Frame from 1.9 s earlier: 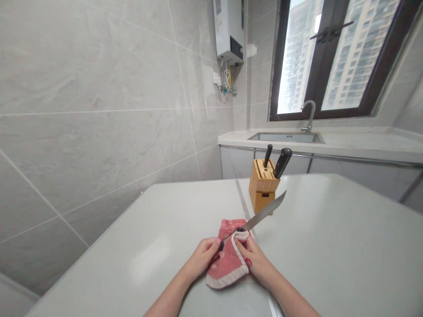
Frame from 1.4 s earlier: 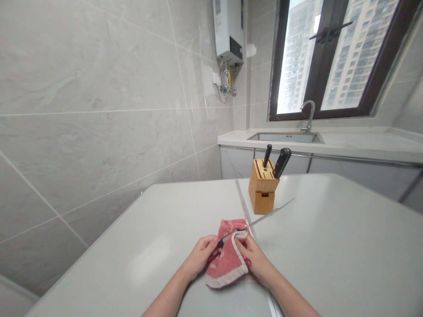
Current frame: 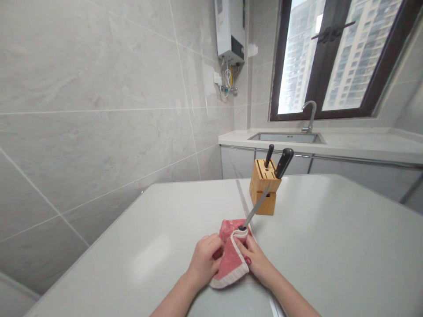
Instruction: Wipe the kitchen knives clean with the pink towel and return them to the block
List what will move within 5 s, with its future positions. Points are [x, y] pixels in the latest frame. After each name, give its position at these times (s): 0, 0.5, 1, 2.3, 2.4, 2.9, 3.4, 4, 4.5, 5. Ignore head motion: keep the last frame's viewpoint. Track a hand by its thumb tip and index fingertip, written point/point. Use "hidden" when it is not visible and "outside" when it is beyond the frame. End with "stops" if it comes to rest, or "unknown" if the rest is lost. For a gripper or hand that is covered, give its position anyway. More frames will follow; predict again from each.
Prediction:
pink towel with white trim: [231, 257] [229, 263] [231, 266] [231, 267] [231, 268] [231, 267] [231, 268] [231, 270] [232, 268] [237, 265]
large knife with steel and black handle: [249, 219] [231, 222] [220, 227] [200, 220] [201, 221] [204, 221] [210, 221] [212, 220] [206, 220] [209, 193]
left hand: [228, 253]/[224, 258] [218, 235]/[223, 228] [225, 240]/[233, 235] [211, 229]/[209, 233] [214, 231]/[210, 232] [217, 234]/[215, 229] [219, 234]/[223, 222] [224, 242]/[223, 222] [218, 233]/[221, 223] [215, 212]/[214, 195]
right hand: [234, 238]/[230, 236] [232, 240]/[223, 235] [228, 245]/[219, 245] [226, 251]/[222, 248] [226, 252]/[222, 246] [226, 248]/[224, 256] [229, 247]/[221, 239] [227, 256]/[221, 253] [227, 252]/[222, 248] [232, 250]/[226, 251]

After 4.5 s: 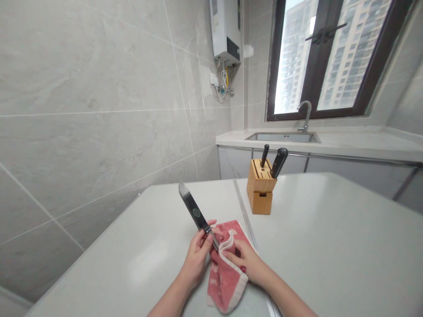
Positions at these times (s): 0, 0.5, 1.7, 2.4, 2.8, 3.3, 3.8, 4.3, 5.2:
pink towel with white trim: [227, 269] [232, 266] [238, 266] [238, 266] [240, 265] [241, 266] [241, 266] [241, 265] [232, 258]
large knife with steel and black handle: [202, 222] [200, 195] [247, 166] [262, 154] [262, 163] [261, 164] stops
small black-handled knife: [264, 158] [264, 158] [264, 158] [264, 158] [264, 158] [264, 158] [264, 157] [264, 146] [208, 216]
left hand: [214, 235]/[217, 224] [209, 213]/[209, 197] [247, 158]/[247, 162] [275, 135]/[275, 137] [275, 145]/[273, 151] [271, 158]/[270, 162] [280, 159]/[281, 155] [285, 142]/[289, 129] [201, 228]/[186, 212]
right hand: [223, 253]/[218, 249] [227, 251]/[221, 252] [233, 257]/[228, 255] [233, 255]/[228, 252] [234, 256]/[228, 253] [235, 256]/[228, 252] [234, 257]/[228, 252] [235, 257]/[228, 253] [239, 232]/[232, 232]

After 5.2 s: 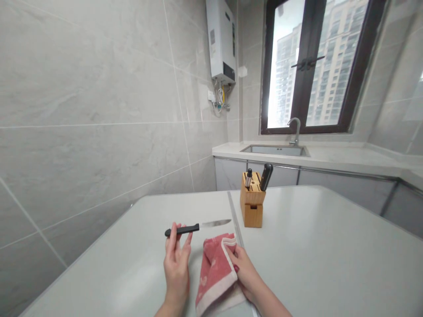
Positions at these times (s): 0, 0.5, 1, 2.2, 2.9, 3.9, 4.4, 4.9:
small black-handled knife: [198, 227] [222, 234] [224, 239] [221, 243] [221, 245] [221, 245] [219, 245] [215, 245]
left hand: [188, 239]/[176, 223] [208, 258]/[208, 237] [208, 250]/[209, 239] [211, 252]/[212, 250] [210, 252]/[212, 254] [207, 249]/[208, 248] [201, 246]/[200, 244] unknown
right hand: [225, 243]/[219, 244] [229, 238]/[225, 234] [229, 238]/[225, 235] [225, 241]/[222, 237] [225, 241]/[222, 239] [225, 240]/[222, 238] [228, 240]/[225, 237] [231, 237]/[226, 239]

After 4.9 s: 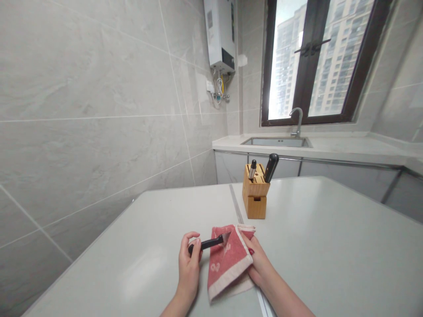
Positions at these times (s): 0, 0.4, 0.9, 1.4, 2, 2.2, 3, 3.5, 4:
pink towel with white trim: [229, 260] [230, 258] [234, 255] [235, 252] [231, 252] [231, 252] [231, 253] [231, 252] [228, 258]
small black-handled knife: [221, 240] [219, 239] [215, 238] [209, 231] [219, 233] [220, 233] [222, 231] [228, 231] [230, 236]
right hand: [237, 231]/[233, 232] [240, 229]/[235, 233] [244, 227]/[242, 231] [246, 227]/[245, 232] [241, 228]/[236, 229] [240, 228]/[235, 225] [239, 231]/[234, 223] [237, 234]/[232, 224] [235, 234]/[228, 229]

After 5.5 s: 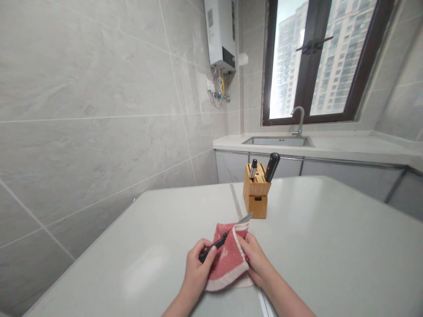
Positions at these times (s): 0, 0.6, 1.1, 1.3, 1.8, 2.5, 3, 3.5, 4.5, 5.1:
pink towel with white trim: [228, 258] [228, 259] [229, 259] [228, 260] [228, 260] [227, 260] [226, 259] [227, 260] [231, 254] [234, 252]
left hand: [216, 247]/[216, 255] [219, 248]/[218, 254] [221, 251]/[220, 253] [220, 249]/[220, 252] [219, 248]/[219, 250] [217, 246]/[217, 249] [213, 244]/[213, 246] [218, 249]/[219, 250] [208, 241]/[208, 242] [201, 239]/[201, 238]
right hand: [233, 232]/[227, 229] [232, 235]/[227, 231] [232, 235]/[228, 232] [230, 238]/[226, 232] [229, 239]/[227, 234] [231, 237]/[227, 230] [232, 236]/[226, 230] [231, 237]/[228, 234] [242, 227]/[238, 227] [246, 224]/[243, 226]

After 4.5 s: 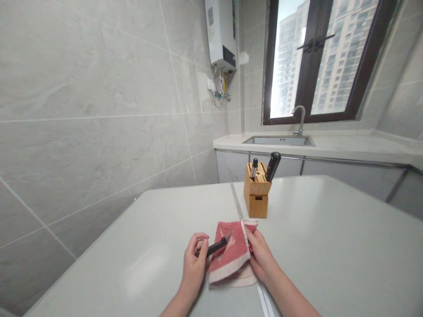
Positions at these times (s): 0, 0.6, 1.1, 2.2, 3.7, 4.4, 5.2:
pink towel with white trim: [232, 253] [235, 251] [234, 250] [226, 260] stops
small black-handled knife: [225, 241] [221, 240] [214, 230] [229, 240] [224, 230] [227, 233] [230, 238]
left hand: [209, 240]/[209, 241] [201, 238]/[202, 237] [196, 236]/[197, 235] [222, 250]/[221, 249] [215, 244]/[217, 251] [218, 246]/[220, 250] [220, 249]/[220, 252]
right hand: [242, 226]/[238, 226] [247, 223]/[244, 225] [247, 223]/[244, 225] [229, 238]/[227, 235] [232, 234]/[230, 232] [229, 241]/[226, 232] [230, 241]/[229, 236]

